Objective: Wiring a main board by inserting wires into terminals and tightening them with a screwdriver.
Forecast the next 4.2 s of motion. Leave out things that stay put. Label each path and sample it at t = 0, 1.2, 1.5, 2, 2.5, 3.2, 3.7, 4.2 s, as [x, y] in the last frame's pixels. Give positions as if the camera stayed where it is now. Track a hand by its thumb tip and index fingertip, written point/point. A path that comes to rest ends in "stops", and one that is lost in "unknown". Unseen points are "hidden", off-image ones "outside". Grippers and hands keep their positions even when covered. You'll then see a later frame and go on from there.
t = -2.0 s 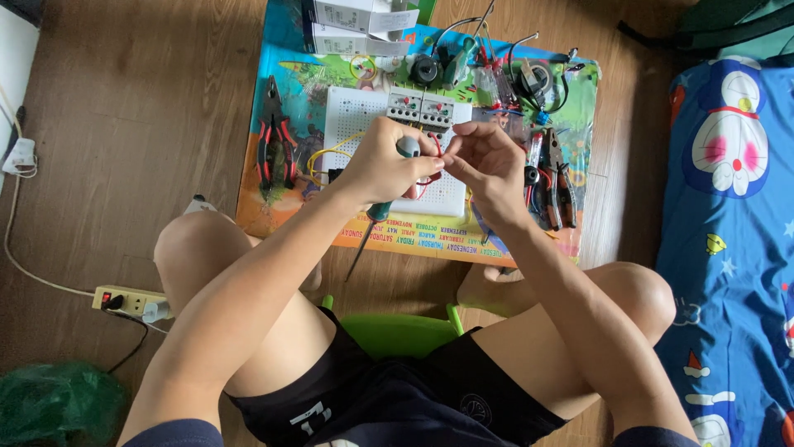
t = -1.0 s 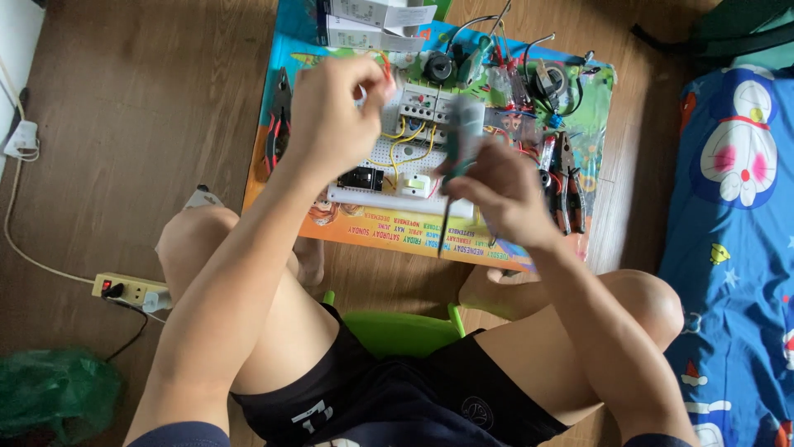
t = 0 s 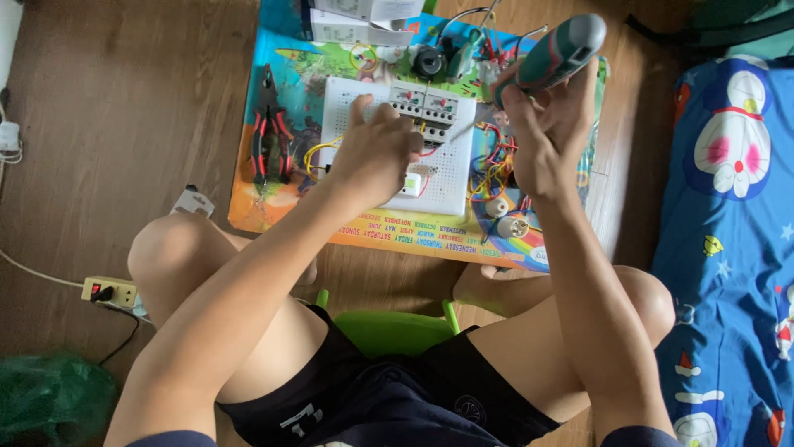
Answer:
green and grey screwdriver: [526, 75] [516, 192] [502, 191] [518, 148] [509, 193] [502, 181] [519, 191] [506, 200]
short red wire: [427, 153] [445, 159] [433, 166] [438, 165] [430, 176] [440, 169] [427, 181] [426, 184]
left hand: [403, 153]/[414, 162] [443, 154]/[452, 164] [447, 160]/[453, 169] [448, 153]/[449, 161] [446, 158]/[454, 175] [449, 153]/[447, 166] [456, 156]/[448, 179] [449, 162]/[451, 183]
right hand: [509, 89]/[536, 58] [477, 141]/[509, 126] [466, 151]/[486, 133] [467, 147]/[486, 117] [473, 150]/[495, 125] [466, 150]/[493, 121] [476, 150]/[504, 128] [467, 155]/[492, 126]

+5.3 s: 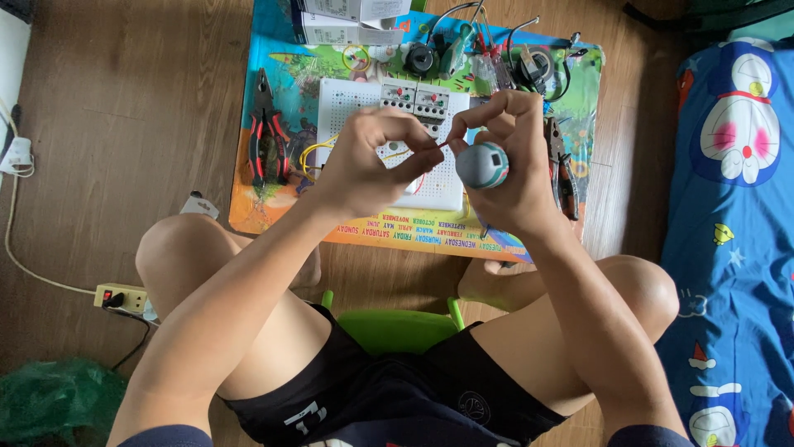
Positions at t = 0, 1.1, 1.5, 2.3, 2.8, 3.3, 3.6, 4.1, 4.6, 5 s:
green and grey screwdriver: [481, 170] [500, 153] [488, 159] [487, 151] [505, 136] [533, 103] [523, 88] [482, 67] [466, 65] [458, 67]
short red wire: [428, 161] [419, 177] [418, 177] [433, 164] [407, 140] [414, 144] [425, 158] [419, 155] [425, 156] [422, 141]
left hand: [441, 152]/[439, 164] [444, 153]/[433, 177] [440, 155]/[441, 168] [445, 162]/[437, 167] [435, 125]/[424, 133] [418, 147]/[400, 166] [410, 163]/[401, 181] [411, 166]/[393, 171] [425, 161]/[398, 177] [415, 142]/[399, 160]
right hand: [458, 139]/[479, 109] [458, 138]/[473, 109] [458, 141]/[472, 108] [453, 144]/[461, 117] [459, 132]/[465, 111] [500, 104]/[505, 96] [501, 88]/[500, 77] [446, 70]/[492, 36] [455, 62]/[485, 20] [435, 66]/[462, 28]

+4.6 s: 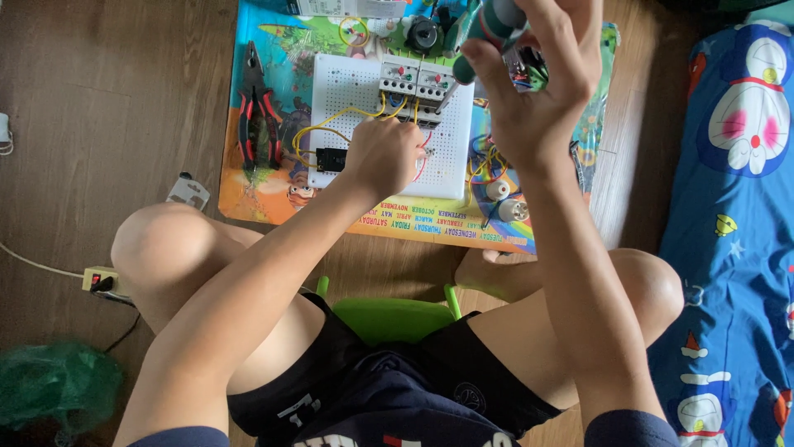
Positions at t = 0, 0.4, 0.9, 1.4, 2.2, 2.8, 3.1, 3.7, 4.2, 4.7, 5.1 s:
short red wire: [427, 142] [424, 126] [426, 128] [428, 133] [434, 129] stops
left hand: [426, 147]/[398, 163] [417, 126]/[400, 146] [408, 132]/[404, 140] [413, 137]/[407, 152] [421, 134]/[416, 151] [421, 132]/[421, 144] [425, 131]/[421, 140] [416, 135]/[416, 145] [420, 130]/[416, 141] stops
right hand: [468, 40]/outside [445, 45]/outside [456, 34]/outside [485, 45]/outside [498, 43]/[499, 3] [494, 38]/[499, 1] [492, 40]/[499, 2] [496, 39]/[501, 0] [511, 45]/[505, 4] [519, 40]/outside [518, 41]/outside

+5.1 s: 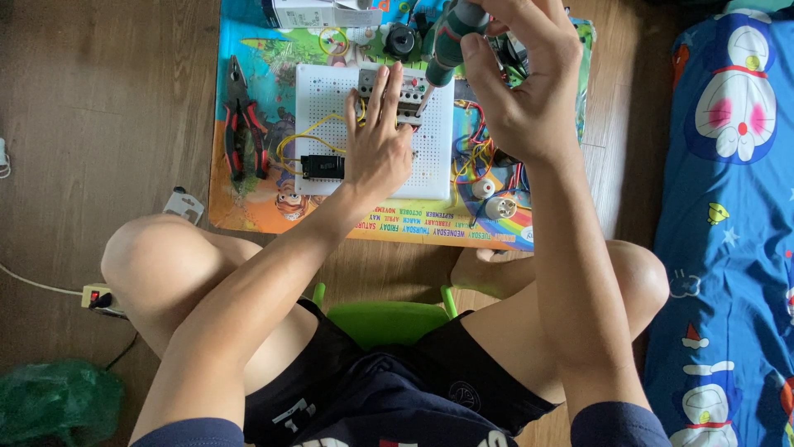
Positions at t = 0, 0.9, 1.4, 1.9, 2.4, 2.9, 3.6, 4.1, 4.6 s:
right hand: [474, 39]/outside [473, 37]/outside [468, 38]/[452, 4] [421, 41]/[454, 2] [455, 41]/outside [413, 40]/outside [430, 34]/outside [453, 47]/[443, 8] [415, 44]/[440, 5]

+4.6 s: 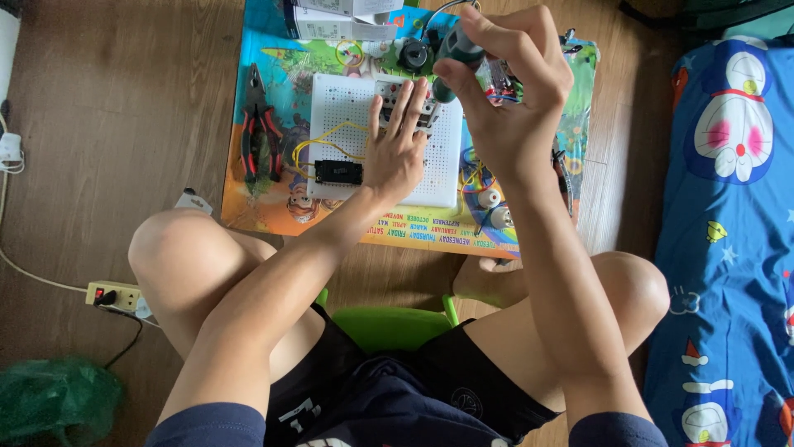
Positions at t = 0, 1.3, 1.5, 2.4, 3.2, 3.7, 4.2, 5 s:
right hand: [436, 56]/[461, 22] [430, 59]/[460, 27] [454, 66]/[459, 31] [431, 67]/[459, 28] [439, 56]/[472, 34] [461, 74]/[471, 39] [448, 60]/[462, 19] [458, 80]/[464, 46]

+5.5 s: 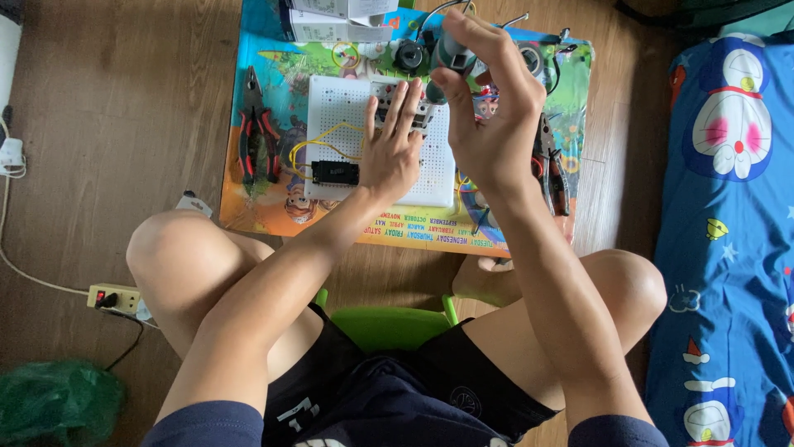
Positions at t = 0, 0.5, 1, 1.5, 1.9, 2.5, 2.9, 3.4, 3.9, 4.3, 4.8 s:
right hand: [442, 61]/[450, 23] [444, 68]/[443, 16] [434, 72]/[443, 29] [431, 69]/[444, 26] [434, 80]/[433, 37] [433, 67]/[443, 24] [425, 71]/[437, 29] [431, 74]/[441, 29] [432, 73]/[451, 30] [431, 80]/[444, 34] [431, 78]/[439, 35]

